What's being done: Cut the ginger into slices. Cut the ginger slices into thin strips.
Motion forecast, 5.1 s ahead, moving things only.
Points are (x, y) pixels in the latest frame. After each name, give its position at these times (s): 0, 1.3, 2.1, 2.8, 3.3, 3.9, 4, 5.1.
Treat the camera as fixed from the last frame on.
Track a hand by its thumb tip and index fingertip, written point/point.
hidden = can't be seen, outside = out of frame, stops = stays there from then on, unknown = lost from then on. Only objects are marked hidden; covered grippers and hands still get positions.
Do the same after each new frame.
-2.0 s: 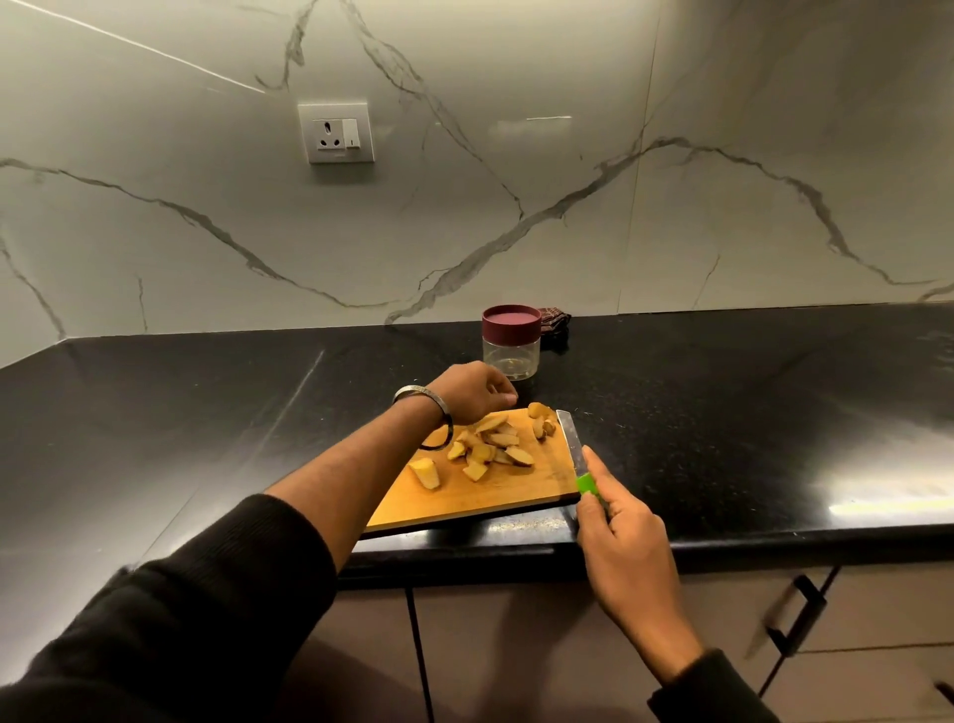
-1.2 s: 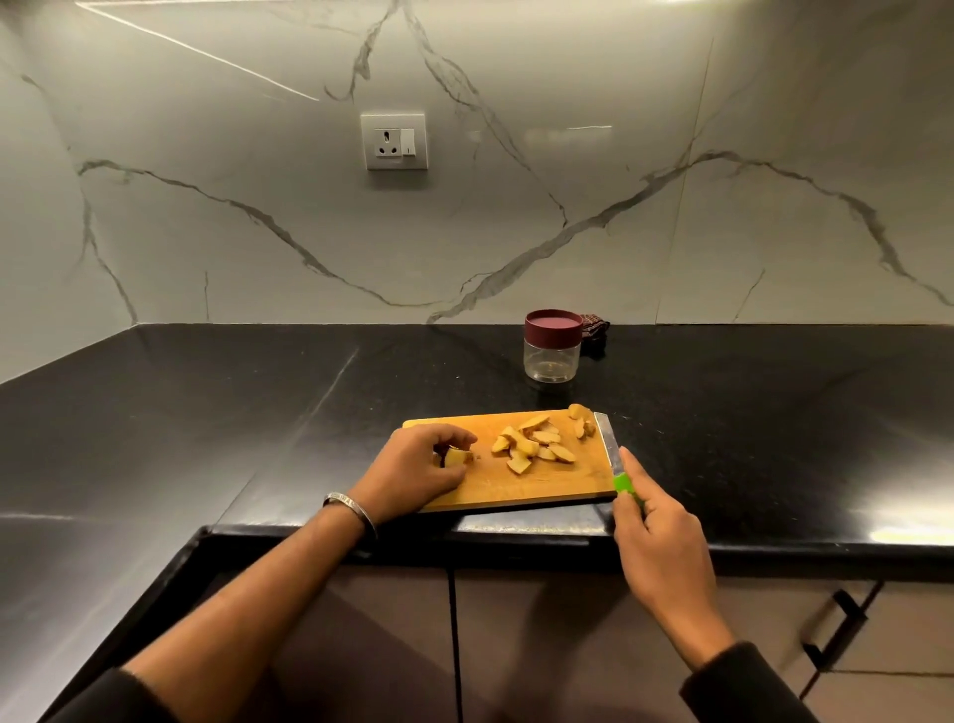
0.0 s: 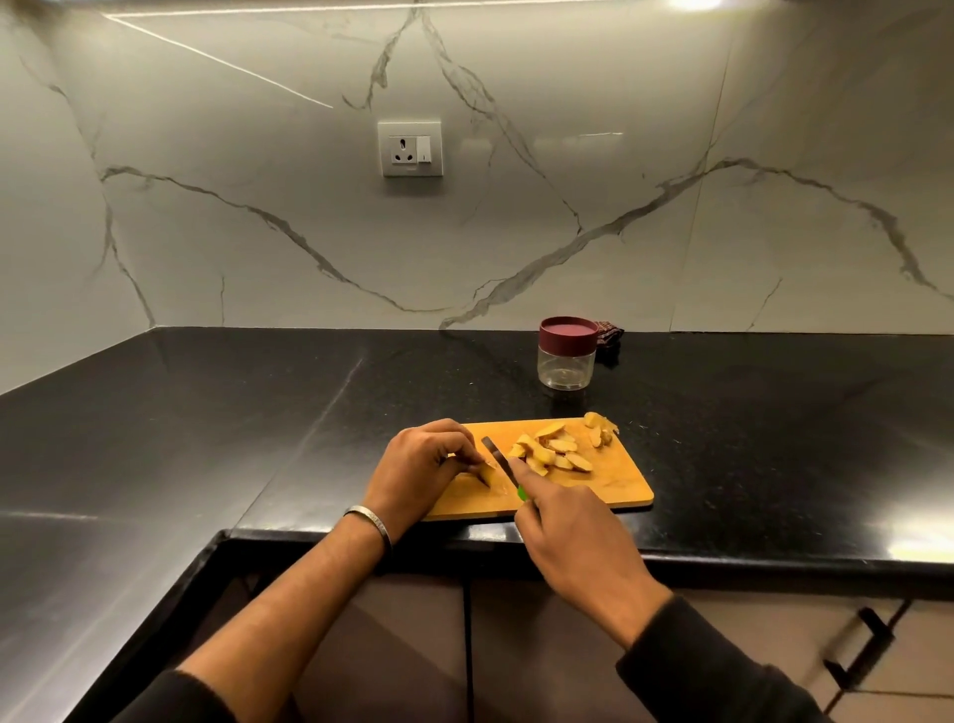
green-handled knife: (511, 476) (483, 466) (510, 502) (517, 506) (523, 505) (603, 459) (616, 452) (645, 446)
peeled ginger chunk: (483, 473) (477, 472) (483, 475) (505, 474) (505, 474) (497, 468) (497, 455) (585, 425)
flat ginger slice: hidden hidden hidden (486, 453) (509, 447) stops
left hand: (477, 465)/(481, 462) (472, 464)/(476, 471) (475, 461)/(478, 464) (467, 458)/(475, 445) (492, 431)/(493, 428) (508, 477)/(501, 460) (504, 464)/(501, 452) (549, 387)/(545, 389)
right hand: (516, 486)/(510, 433) (492, 482)/(479, 438) (524, 521)/(506, 467) (530, 522)/(507, 473) (536, 518)/(515, 466) (612, 479)/(600, 430) (625, 476)/(618, 428) (653, 470)/(655, 427)

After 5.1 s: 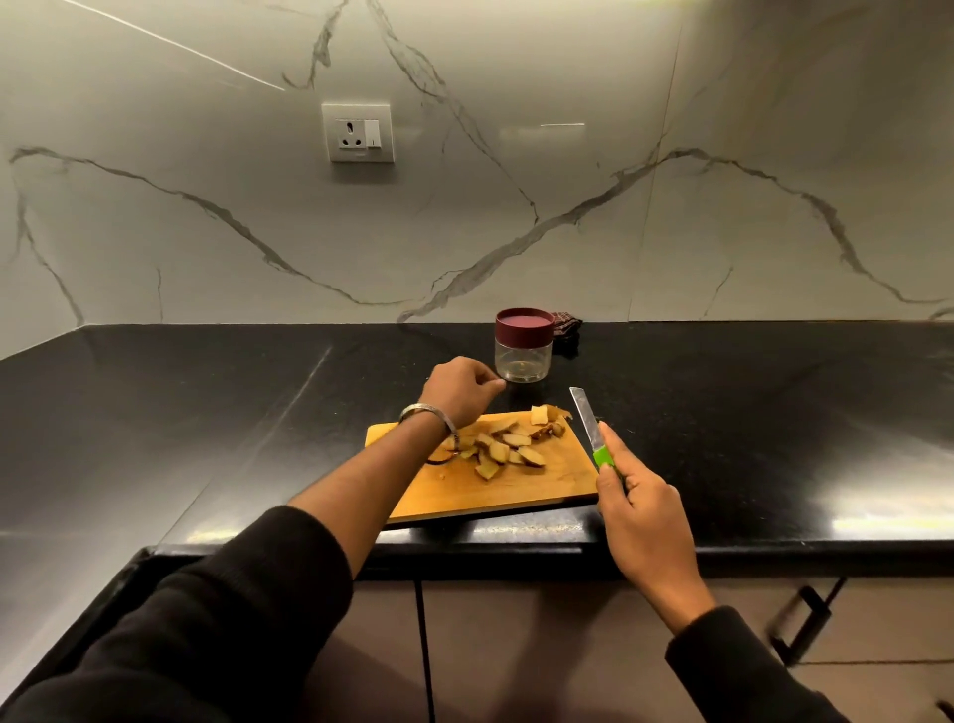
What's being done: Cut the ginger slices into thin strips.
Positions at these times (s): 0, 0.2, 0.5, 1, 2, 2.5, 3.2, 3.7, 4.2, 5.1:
green-handled knife: (595, 438) (602, 426) (599, 415) (593, 425) (480, 472) (442, 478) (423, 471) (435, 494) (438, 493) (418, 471)
flat ginger slice: (468, 440) (468, 440) (468, 440) (454, 443) (427, 478) stops
left hand: (502, 380)/(499, 383) (444, 400)/(444, 399) (422, 438)/(423, 418) (462, 449)/(467, 426) (427, 484)/(430, 470) (418, 480)/(427, 475) (417, 482)/(427, 482) (417, 482)/(426, 476) (418, 472)/(444, 441) (418, 481)/(425, 477)
right hand: (603, 463)/(605, 418) (604, 456)/(596, 429) (603, 447)/(595, 456) (601, 456)/(594, 470) (487, 490)/(480, 456) (455, 513)/(453, 449) (433, 501)/(429, 444) (459, 552)/(449, 475) (467, 551)/(451, 471) (428, 502)/(427, 440)

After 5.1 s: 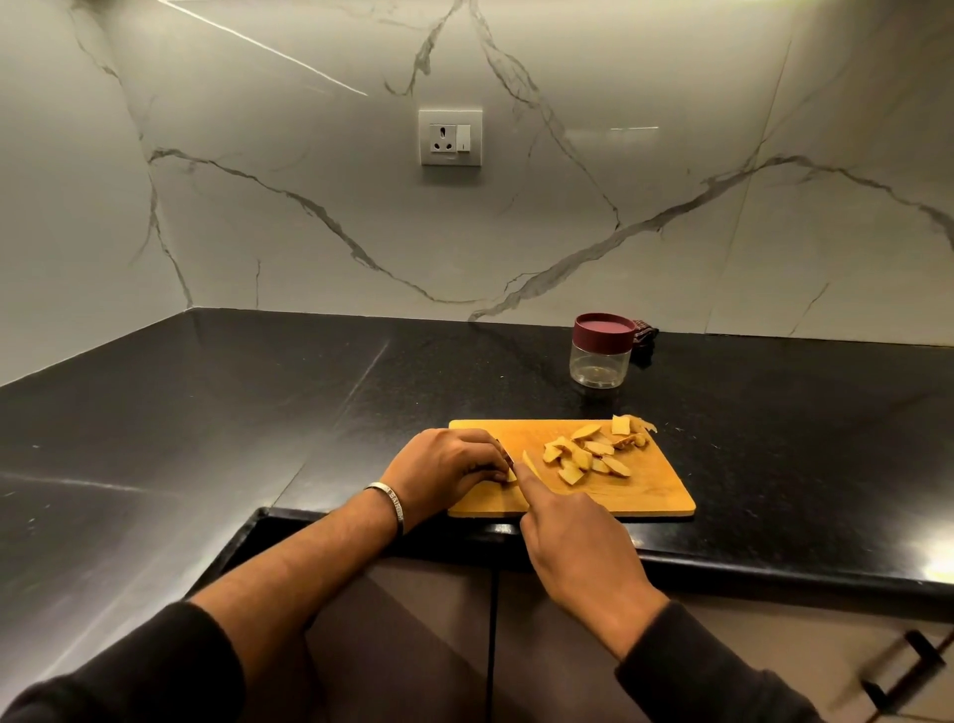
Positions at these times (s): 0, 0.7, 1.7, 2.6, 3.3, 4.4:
green-handled knife: (510, 464) (522, 487) (513, 466) (523, 491) (525, 478) (521, 497)
right hand: (519, 494)/(519, 435) (554, 548)/(535, 469) (522, 502)/(520, 439) (560, 543)/(544, 465) (543, 517)/(541, 449) (558, 556)/(538, 477)

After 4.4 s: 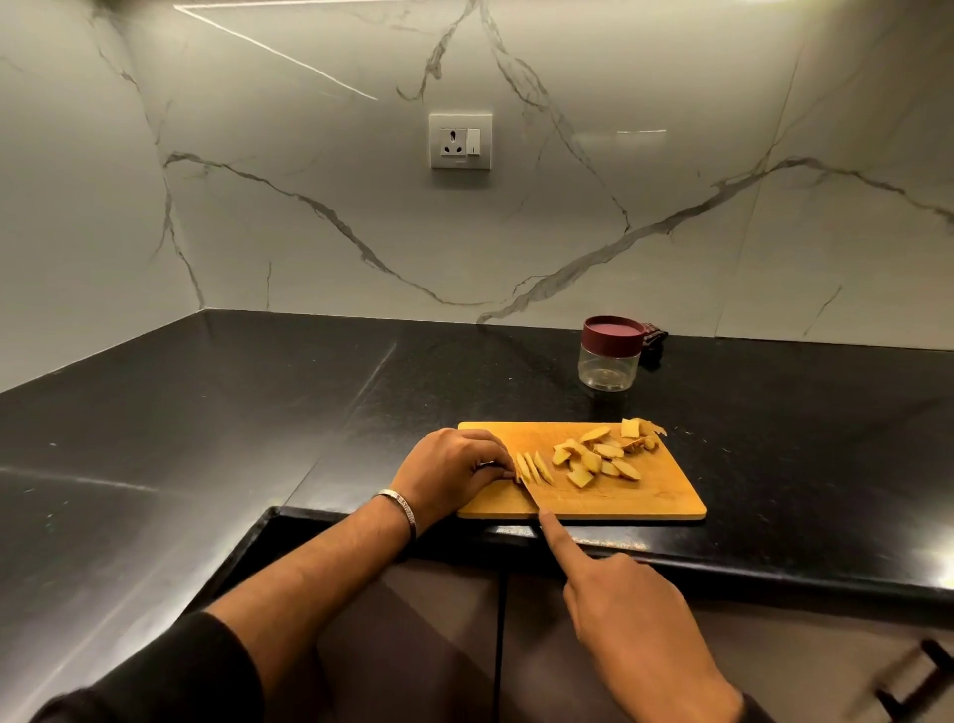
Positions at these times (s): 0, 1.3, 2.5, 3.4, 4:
green-handled knife: (532, 499) (516, 473) (557, 486) (546, 475) (544, 475)
flat ginger slice: (520, 468) (544, 460) stops
flat ginger slice: (595, 435) (595, 435) (603, 435) (503, 431) (503, 472)
left hand: (509, 472)/(516, 466) (489, 433)/(496, 431) (608, 433)/(605, 424) (501, 421)/(510, 406) (509, 452)/(512, 438)
right hand: (568, 559)/(549, 479) (537, 511)/(532, 446) (565, 508)/(555, 454) (567, 502)/(558, 435) (563, 503)/(556, 440)

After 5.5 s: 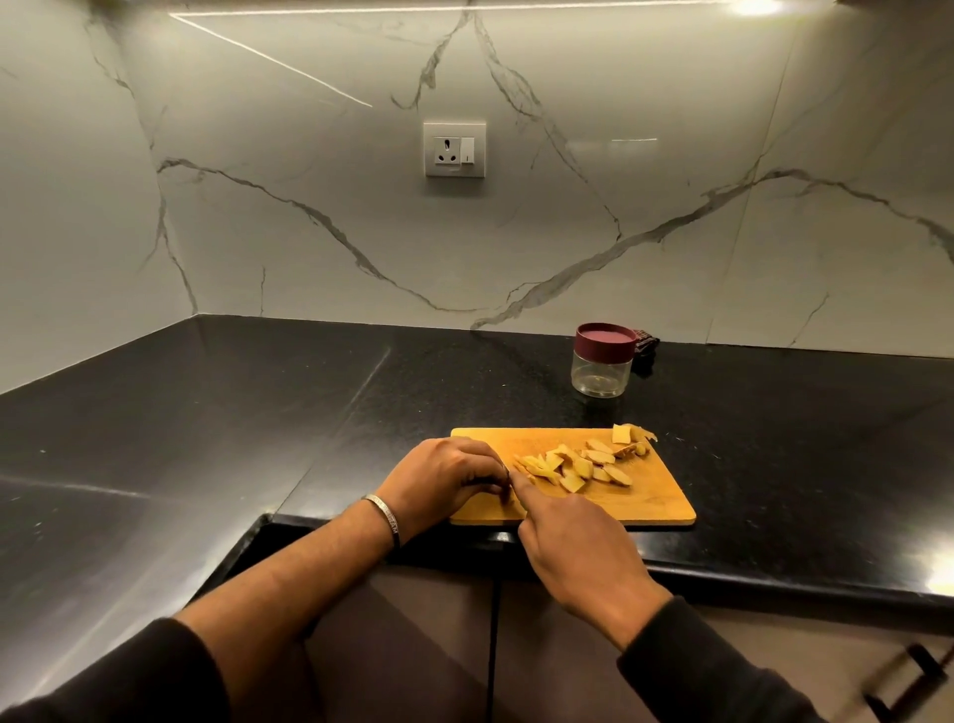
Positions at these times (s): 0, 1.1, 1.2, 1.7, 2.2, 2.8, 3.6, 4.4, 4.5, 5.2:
left hand: (503, 485)/(509, 485) (498, 483)/(520, 469) (497, 482)/(525, 463) (499, 485)/(504, 480) (497, 485)/(505, 480) (496, 485)/(502, 478) (497, 484)/(516, 478) (497, 483)/(502, 476) stops
right hand: (517, 501)/(511, 446) (553, 543)/(534, 467) (552, 543)/(535, 468) (535, 519)/(534, 454) (516, 499)/(509, 444) (521, 513)/(511, 453) (562, 547)/(534, 470) (525, 515)/(521, 452) (521, 512)/(517, 450) (523, 522)/(514, 461)

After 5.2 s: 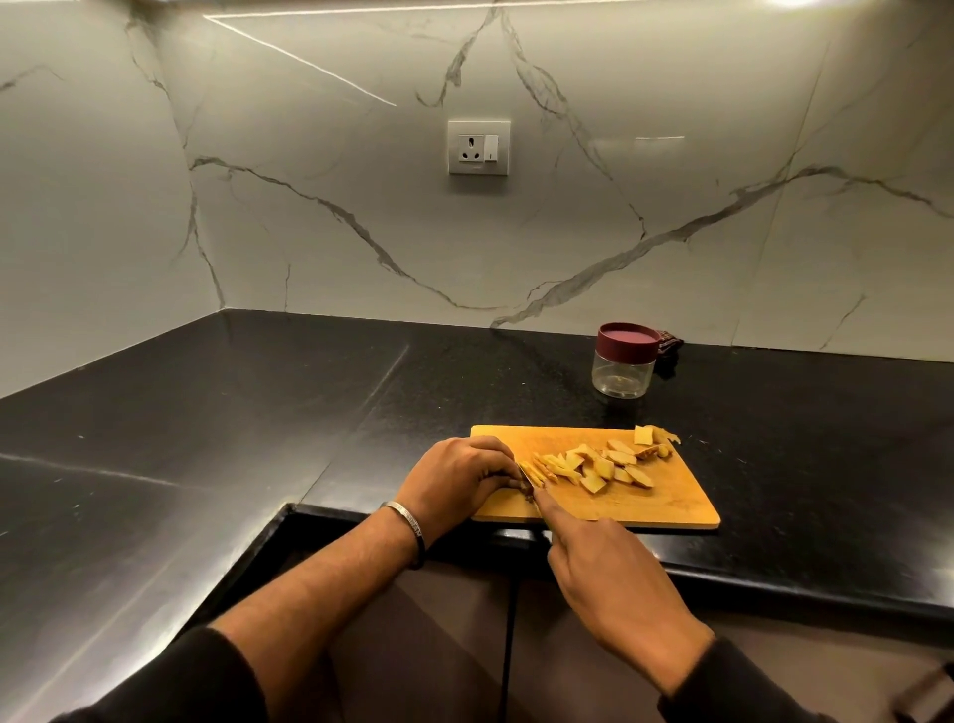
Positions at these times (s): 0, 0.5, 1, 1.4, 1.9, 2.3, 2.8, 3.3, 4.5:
left hand: (515, 478)/(521, 473) (516, 475)/(524, 467) (517, 477)/(521, 471) (517, 477)/(523, 471) (516, 477)/(518, 473) (518, 476)/(516, 472) (517, 475)/(538, 467) (518, 480)/(524, 473) (500, 446)/(511, 441)
right hand: (544, 521)/(535, 459) (578, 545)/(557, 469) (567, 529)/(561, 462) (539, 509)/(533, 448) (537, 508)/(530, 450) (568, 548)/(549, 472) (580, 549)/(557, 471) (563, 521)/(552, 461) (546, 516)/(539, 452)

